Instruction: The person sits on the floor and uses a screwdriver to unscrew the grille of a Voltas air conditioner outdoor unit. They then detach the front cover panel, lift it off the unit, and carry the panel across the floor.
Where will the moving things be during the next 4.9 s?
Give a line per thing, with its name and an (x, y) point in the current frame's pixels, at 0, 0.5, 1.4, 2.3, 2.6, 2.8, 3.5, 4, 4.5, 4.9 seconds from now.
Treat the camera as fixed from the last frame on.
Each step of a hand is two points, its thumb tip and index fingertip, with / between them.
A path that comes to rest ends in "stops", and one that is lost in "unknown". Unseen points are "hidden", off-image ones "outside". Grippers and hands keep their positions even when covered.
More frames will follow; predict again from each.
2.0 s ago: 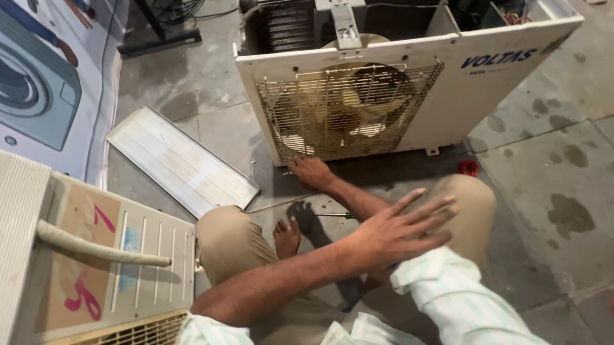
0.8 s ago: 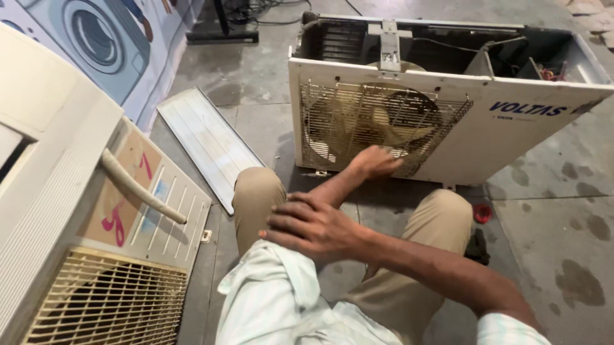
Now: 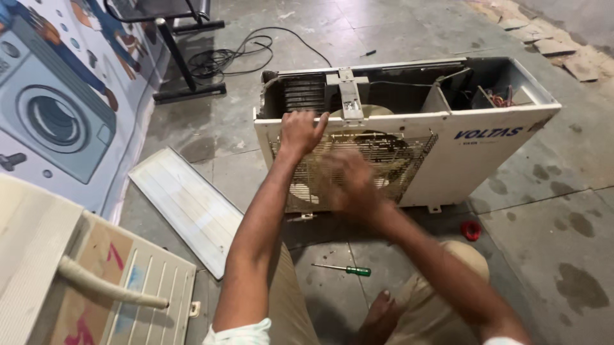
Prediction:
beige fan blade: (363, 153) (363, 153) (363, 153) (363, 153) (363, 153) (363, 153) (356, 138) (349, 126) (349, 130) (355, 124)
left hand: (329, 112)/(314, 116) (324, 120)/(319, 135) (325, 125)/(317, 138) (324, 127)/(312, 139) (324, 127)/(313, 139) (324, 127)/(314, 138) (316, 124)/(309, 137) stops
right hand: (322, 180)/(326, 160) (368, 111)/(373, 115) (369, 116)/(375, 128) (367, 119)/(372, 135) (366, 118)/(371, 133) (366, 116)/(372, 130) (381, 113)/(392, 126) (375, 98)/(378, 102) (373, 122)/(379, 123) (375, 123)/(383, 120)

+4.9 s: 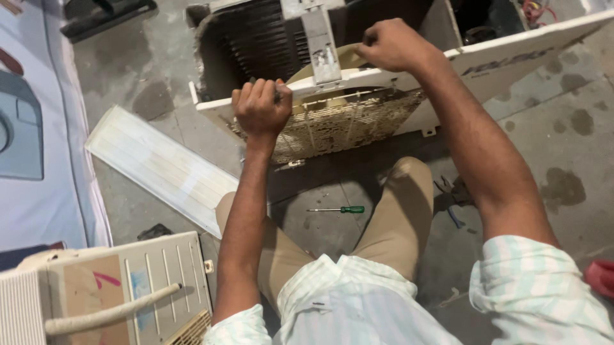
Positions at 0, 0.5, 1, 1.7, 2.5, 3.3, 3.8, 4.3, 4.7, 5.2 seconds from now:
cream metal cover panel: (165, 171) (165, 171) (173, 172) (200, 180) (227, 204) (232, 123) (210, 136) (215, 111) (199, 105) (133, 149)
left hand: (279, 82)/(274, 94) (299, 189)/(275, 182) (257, 198)/(249, 193) (286, 203)/(286, 200) (270, 172)/(271, 183) (72, 34)/(101, 51) unknown
right hand: (358, 50)/(368, 40) (405, 22)/(410, 35) (394, 7)/(406, 32) (393, 11)/(401, 35) (331, 233)/(326, 192) (295, 188)/(290, 161) (284, 175)/(276, 140) (267, 143)/(264, 125) (256, 142)/(251, 125) (253, 178)/(244, 144)

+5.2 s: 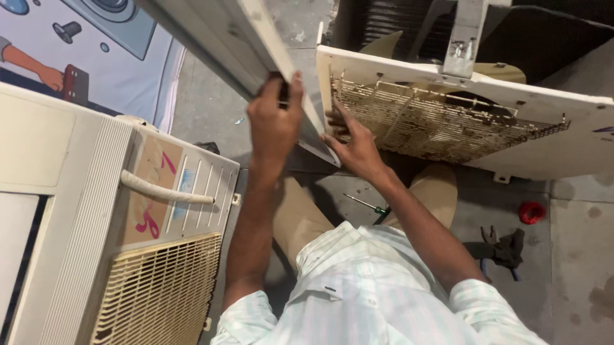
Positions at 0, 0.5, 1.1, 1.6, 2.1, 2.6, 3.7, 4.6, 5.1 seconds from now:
cream metal cover panel: (245, 62) (212, 65) (199, 78) (210, 79) (219, 84) (285, 112) (440, 219) (431, 185) (432, 200)
left hand: (298, 78)/(292, 82) (266, 76)/(255, 82) (225, 73)/(233, 92) (227, 72)/(235, 93) (224, 68)/(225, 79) (187, 45)/(205, 65) (321, 182)/(328, 170) (364, 147)/(360, 128) (359, 162)/(347, 146)
right hand: (326, 138)/(335, 104) (326, 167)/(331, 150) (329, 170)/(333, 154) (346, 172)/(348, 160) (340, 171)/(349, 148) (424, 145)/(418, 136) outside outside (578, 231)/(589, 216)

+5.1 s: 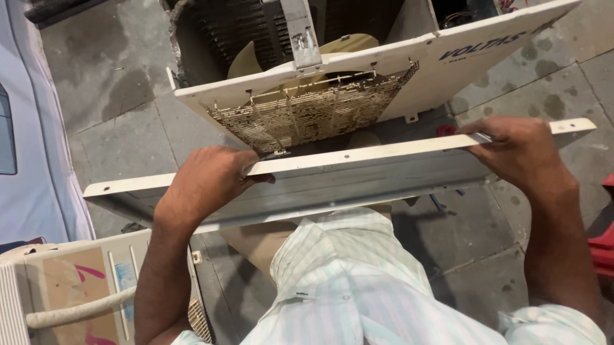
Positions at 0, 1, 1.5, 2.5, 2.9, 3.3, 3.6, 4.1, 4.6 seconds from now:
cream metal cover panel: (347, 177) (350, 151) (346, 66) outside outside outside outside outside outside
left hand: (267, 179)/(249, 169) (252, 169)/(249, 160) (191, 75)/(171, 86) outside outside outside outside outside outside
right hand: (465, 143)/(466, 128) (466, 111)/(474, 109) (558, 18)/(553, 17) outside outside outside outside outside outside

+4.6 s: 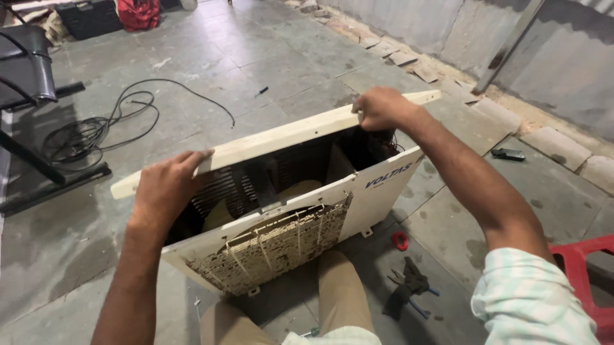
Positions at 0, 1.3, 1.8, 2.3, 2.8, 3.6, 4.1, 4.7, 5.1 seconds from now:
cream metal cover panel: (288, 137) (291, 156) (298, 159) (282, 177) (274, 173) (280, 166) (279, 173) (284, 169) (293, 166)
left hand: (211, 174)/(207, 153) (243, 218)/(245, 202) (238, 231)/(240, 217) (162, 240)/(145, 235) (149, 217)/(152, 215) (146, 209)/(147, 226) (138, 221)/(140, 227) (140, 239)/(144, 236) (151, 239)/(138, 225)
right hand: (368, 117)/(354, 112) (376, 159)/(374, 143) (405, 154)/(409, 147) (446, 126)/(443, 133) (432, 128)/(425, 132) (423, 130)/(421, 133) (428, 132)/(424, 137) (432, 134)/(429, 141) (432, 131)/(432, 134)

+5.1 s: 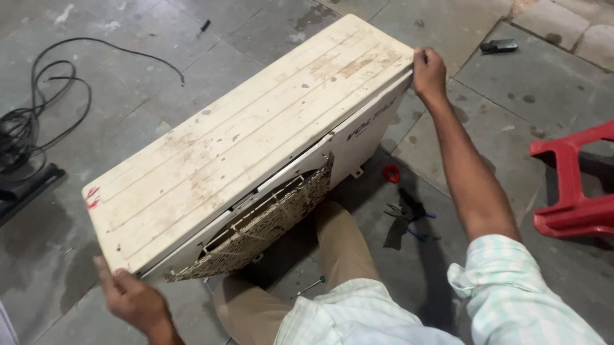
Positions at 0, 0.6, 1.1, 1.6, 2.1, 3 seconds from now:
cream metal cover panel: (259, 139) (259, 132) (247, 140) (246, 148) (240, 142) (260, 137)
left hand: (121, 270)/(102, 256) (228, 215)/(194, 193) (224, 215)/(181, 193) (120, 223)/(128, 231) (115, 231)/(105, 230) (113, 225)/(113, 227)
right hand: (416, 49)/(416, 51) (301, 167)/(291, 127) (365, 49)/(383, 31) (388, 27)/(403, 34) (409, 30)/(414, 49) (402, 39)/(412, 54)

